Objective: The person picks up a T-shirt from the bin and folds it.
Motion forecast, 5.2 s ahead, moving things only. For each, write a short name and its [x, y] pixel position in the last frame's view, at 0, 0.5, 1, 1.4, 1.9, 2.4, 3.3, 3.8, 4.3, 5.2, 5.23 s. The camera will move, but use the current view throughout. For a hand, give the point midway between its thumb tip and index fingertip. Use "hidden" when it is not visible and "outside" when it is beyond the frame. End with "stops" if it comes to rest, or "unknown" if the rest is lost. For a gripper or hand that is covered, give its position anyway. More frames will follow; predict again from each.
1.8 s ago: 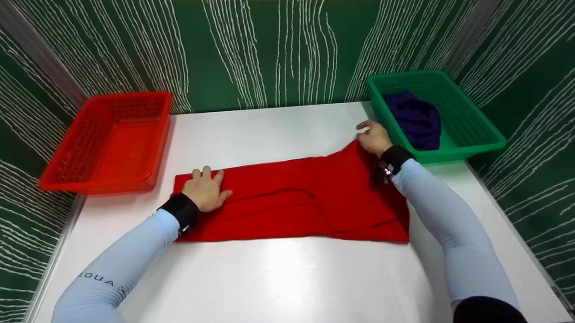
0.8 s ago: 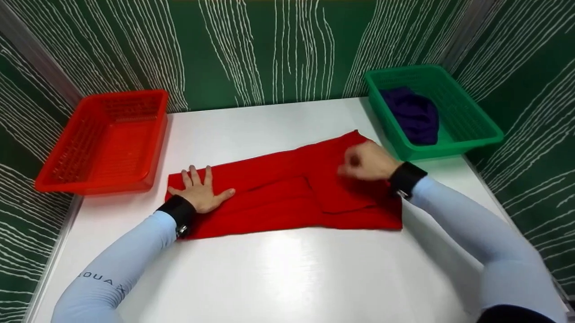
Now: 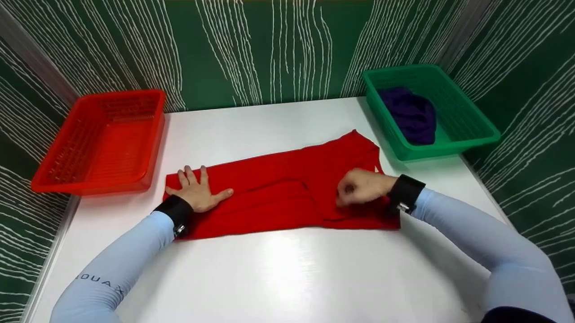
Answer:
red T-shirt: [286, 190] [287, 189] [287, 188] [285, 188] [284, 186] [277, 181] [277, 175] [281, 177] [286, 185] stops
left hand: [229, 178] [229, 178] [228, 176] [258, 187] [260, 194] [262, 199] [278, 203] [303, 208] [328, 204] [283, 269] [283, 272]
right hand: [354, 196] [371, 137] [369, 139] [337, 178] [334, 183] [329, 165] [316, 155] [306, 146] [291, 144] [320, 207] [321, 212]

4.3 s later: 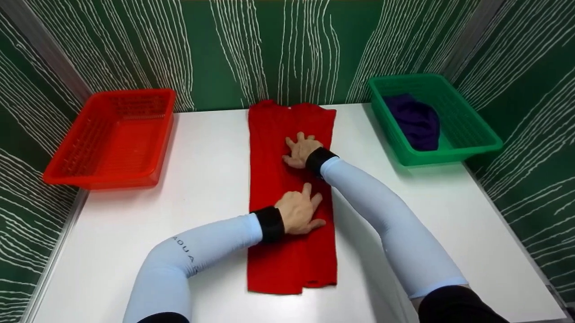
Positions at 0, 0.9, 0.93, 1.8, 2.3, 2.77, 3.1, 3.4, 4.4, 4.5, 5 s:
red T-shirt: [291, 186] [292, 187] [292, 187] [291, 185] [292, 178] [294, 187] [294, 188] [295, 178] [291, 170] stops
left hand: [332, 206] [287, 268] [287, 271] [292, 258] [290, 240] [281, 272] [283, 254] [283, 192] [281, 169] [290, 178] [299, 212]
right hand: [296, 146] [324, 208] [325, 214] [321, 263] [321, 251] [327, 272] [333, 247] [328, 193] [313, 162] [312, 171] [319, 211]

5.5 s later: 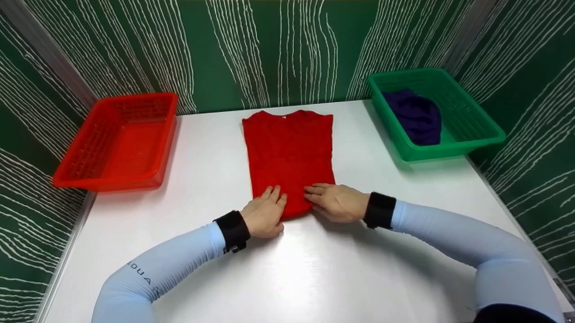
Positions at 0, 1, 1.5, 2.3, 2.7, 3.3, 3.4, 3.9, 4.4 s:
left hand: [295, 207] [282, 219] [283, 180] [279, 125] [278, 129] [278, 137] [282, 137] [297, 173] [294, 168]
right hand: [321, 201] [340, 218] [338, 176] [320, 123] [320, 128] [318, 129] [316, 132] [315, 170] [315, 167]

